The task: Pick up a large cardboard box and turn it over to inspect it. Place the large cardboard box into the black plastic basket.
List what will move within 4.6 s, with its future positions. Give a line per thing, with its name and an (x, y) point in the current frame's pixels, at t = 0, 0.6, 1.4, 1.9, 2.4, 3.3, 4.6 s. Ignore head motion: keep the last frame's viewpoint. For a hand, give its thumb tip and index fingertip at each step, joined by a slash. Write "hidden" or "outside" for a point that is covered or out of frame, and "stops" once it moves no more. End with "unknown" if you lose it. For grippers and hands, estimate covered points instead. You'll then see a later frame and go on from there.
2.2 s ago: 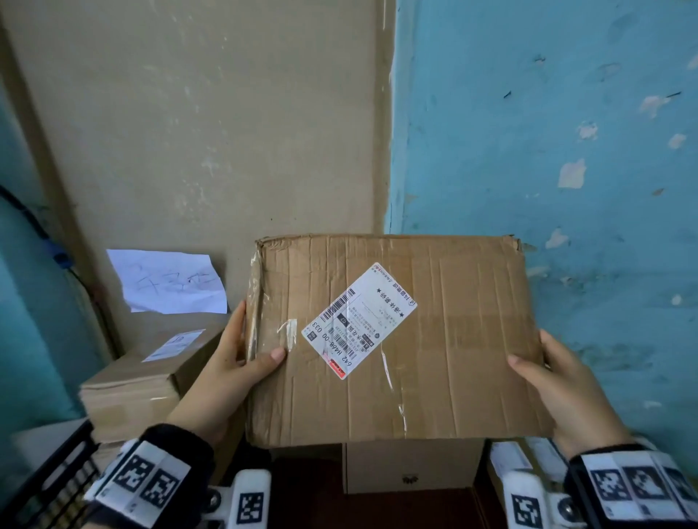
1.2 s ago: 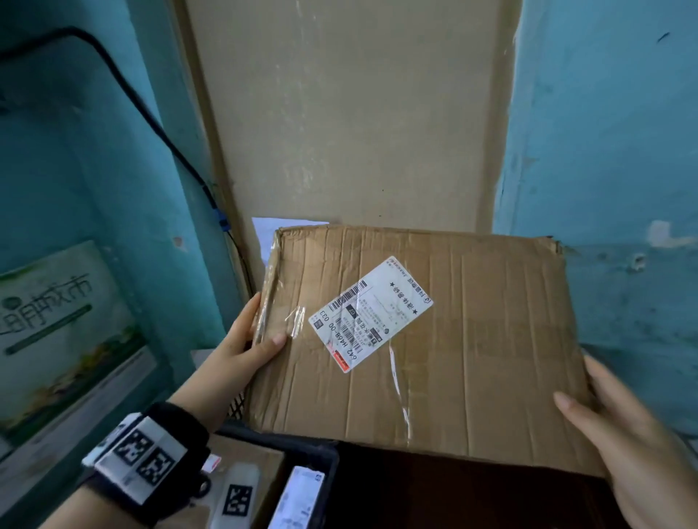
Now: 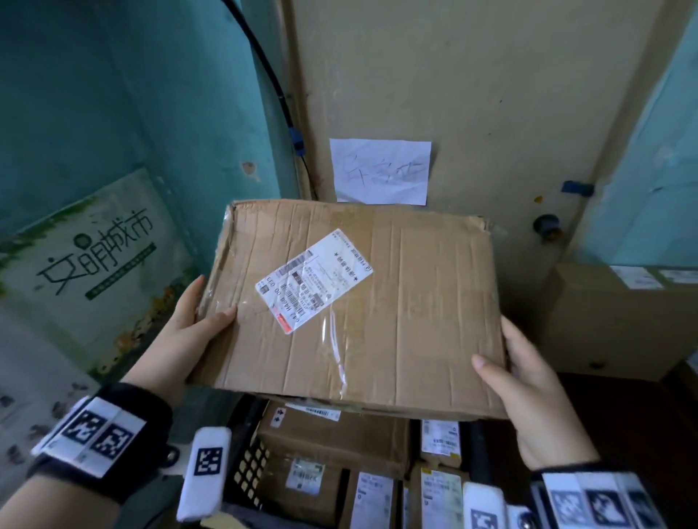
worn taped cardboard box with shipping label: (354, 308) (289, 354) (300, 371) (305, 382) (322, 395) (331, 405) (431, 444)
left hand: (231, 304)/(205, 273) (224, 348)/(216, 331) (243, 365)/(236, 349) (249, 372)/(249, 356) (264, 388)/(257, 370) (269, 401)/(262, 379) (692, 345)/(696, 282)
right hand: (472, 360)/(480, 312) (372, 385)/(382, 363) (373, 399)/(391, 389) (387, 413)/(416, 409) (401, 425)/(430, 418) (410, 433)/(437, 425) outside

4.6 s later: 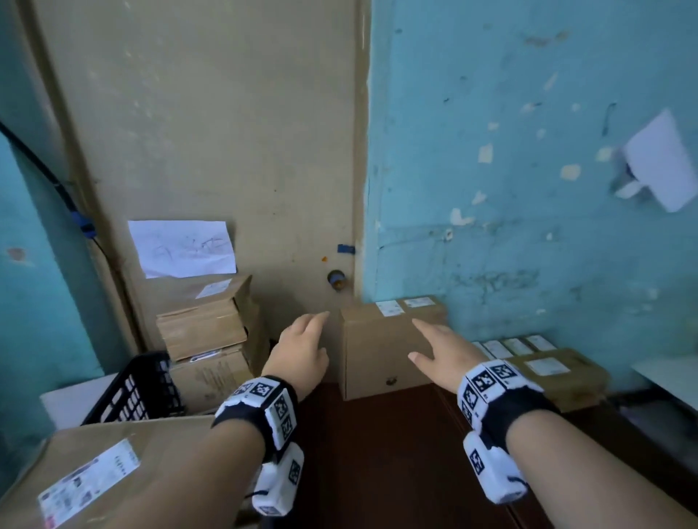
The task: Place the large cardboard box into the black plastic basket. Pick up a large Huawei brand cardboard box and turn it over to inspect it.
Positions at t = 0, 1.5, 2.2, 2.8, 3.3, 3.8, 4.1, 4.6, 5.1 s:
flat Huawei cardboard box: (390, 347) (390, 347) (389, 342) (392, 348) (396, 352) (404, 330) (414, 281) (443, 181) (466, 150)
left hand: (321, 345)/(324, 306) (372, 304)/(364, 290) (368, 327)/(363, 313) (364, 329)/(362, 320) (362, 323)/(350, 319) (365, 307)/(354, 295) (365, 261)/(354, 245) (381, 164)/(378, 129) (397, 135)/(390, 98)
right hand: (408, 348)/(412, 312) (446, 300)/(448, 286) (427, 309)/(430, 297) (422, 311)/(432, 308) (431, 316)/(438, 314) (455, 298)/(458, 288) (480, 253)/(483, 241) (533, 168)/(553, 142) (561, 136)/(587, 106)

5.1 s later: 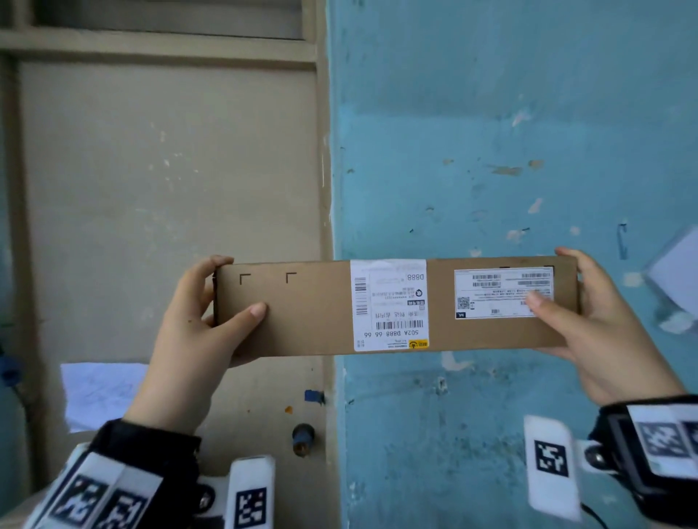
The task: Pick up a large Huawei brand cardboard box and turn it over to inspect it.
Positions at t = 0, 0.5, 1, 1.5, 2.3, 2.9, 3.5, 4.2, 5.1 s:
flat Huawei cardboard box: (395, 305) (384, 287) (386, 276) (396, 300) (377, 308) (358, 283) (369, 287) (365, 297) (365, 302)
left hand: (256, 302)/(231, 259) (228, 276)/(219, 248) (221, 240)/(229, 230) (233, 248)/(226, 225) (261, 329)/(256, 307) (254, 297)/(263, 299) (280, 330)/(279, 306) (240, 303)/(256, 302) (267, 295)/(248, 270)
right hand: (525, 292)/(549, 253) (525, 313)/(545, 222) (485, 338)/(490, 267) (500, 291)/(504, 264) (514, 271)/(486, 253) (472, 345)/(452, 313) (467, 321)/(461, 316) (494, 301)/(473, 289) (479, 306)/(486, 257)

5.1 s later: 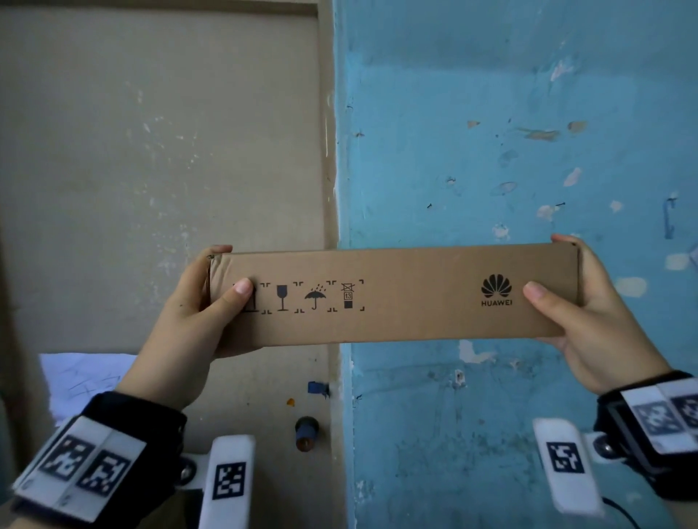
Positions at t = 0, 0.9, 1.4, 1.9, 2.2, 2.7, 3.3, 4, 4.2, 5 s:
flat Huawei cardboard box: (393, 294) (416, 261) (401, 284) (422, 278) (433, 253) (393, 289) (387, 295) (386, 318) (389, 354) (337, 362)
left hand: (258, 283)/(232, 250) (306, 324)/(267, 198) (277, 318)/(266, 229) (249, 283)/(244, 232) (257, 290)/(243, 248) (267, 371)/(268, 309) (282, 365)/(247, 306) (270, 418)/(278, 320) (255, 410)/(296, 340) (164, 326)/(186, 319)
right hand: (558, 302)/(550, 233) (589, 284)/(577, 253) (604, 312)/(571, 282) (571, 392)/(555, 323) (591, 369)/(567, 307) (511, 328)/(498, 313) (493, 351)/(493, 337) (525, 346)/(599, 199) (488, 407)/(484, 266) (461, 400)/(451, 298)

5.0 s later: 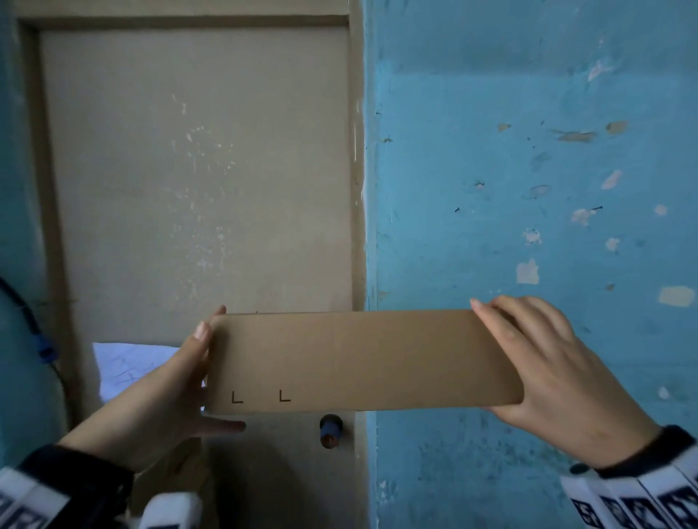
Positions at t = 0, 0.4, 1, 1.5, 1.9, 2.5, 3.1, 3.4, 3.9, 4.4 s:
flat Huawei cardboard box: (365, 360) (366, 356) (391, 360) (392, 369) (391, 374) (394, 367) (363, 359) (377, 324) (379, 330) (398, 331)
left hand: (209, 321)/(227, 315) (248, 339)/(251, 313) (269, 352)/(258, 317) (252, 401)/(265, 325) (260, 395)/(253, 323) (288, 358)/(240, 296) (377, 409)/(400, 320) (321, 357)/(277, 248) (236, 336)/(244, 305) (211, 301)/(235, 265)
right hand: (488, 404)/(478, 302) (480, 407)/(478, 294) (538, 343)/(524, 296) (522, 369)/(521, 314) (545, 382)/(529, 316) (522, 362)/(528, 319) (487, 350)/(496, 302) (586, 366)/(554, 315) (538, 370)/(514, 341) (502, 413)/(516, 305)

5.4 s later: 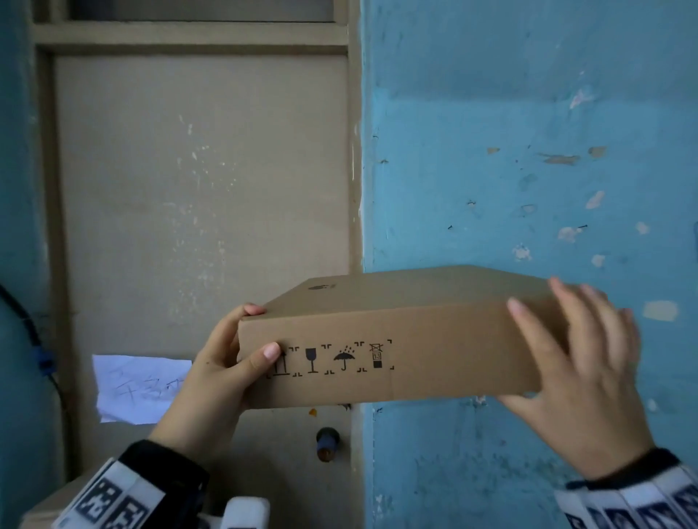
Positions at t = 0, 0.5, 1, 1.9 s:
flat Huawei cardboard box: (398, 344) (419, 354) (412, 356) (388, 358)
left hand: (272, 371)/(268, 314) (289, 355)/(276, 317) (293, 376)/(274, 318) (349, 407)/(378, 331)
right hand: (491, 379)/(511, 302) (572, 334)/(551, 292) (533, 337)/(538, 294) (489, 371)/(513, 304)

